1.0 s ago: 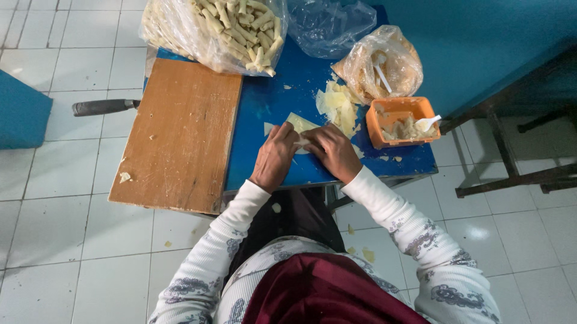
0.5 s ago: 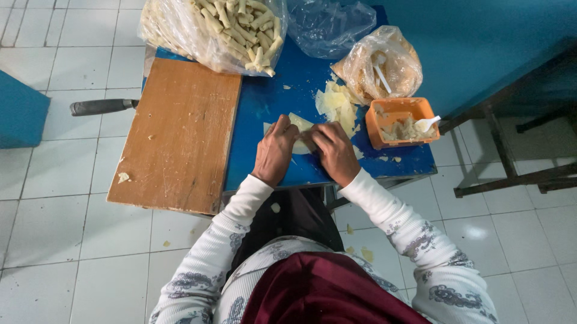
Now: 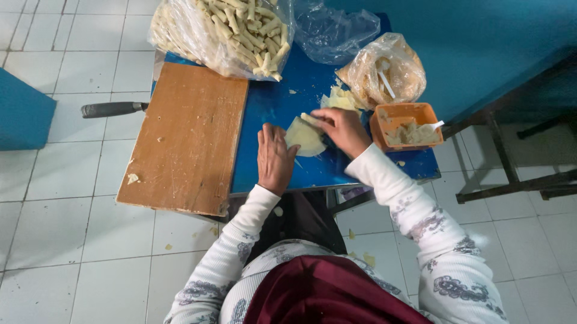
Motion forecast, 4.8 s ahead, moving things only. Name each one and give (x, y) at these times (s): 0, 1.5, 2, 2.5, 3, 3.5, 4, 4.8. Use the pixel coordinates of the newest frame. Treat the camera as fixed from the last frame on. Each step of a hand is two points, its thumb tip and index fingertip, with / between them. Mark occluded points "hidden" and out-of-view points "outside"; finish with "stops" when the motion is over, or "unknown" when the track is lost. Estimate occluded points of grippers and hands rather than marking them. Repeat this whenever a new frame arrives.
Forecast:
white plastic spoon: (385, 80) (381, 77) (379, 81) (386, 95) (313, 143) (319, 144) (390, 73) (392, 76)
left hand: (296, 150)/(285, 133) (290, 150)/(288, 141) (288, 150)/(286, 140) (289, 149)/(286, 139) (289, 146)/(285, 136) (293, 144)/(290, 134) (298, 155)/(296, 139) (297, 148)/(298, 140)
right hand: (315, 120)/(312, 110) (388, 79)/(384, 81) (386, 81)/(383, 82) (398, 101)/(398, 98) (329, 144)/(327, 142) (347, 152)/(339, 144) (390, 87)/(389, 80) (317, 144)/(314, 136)

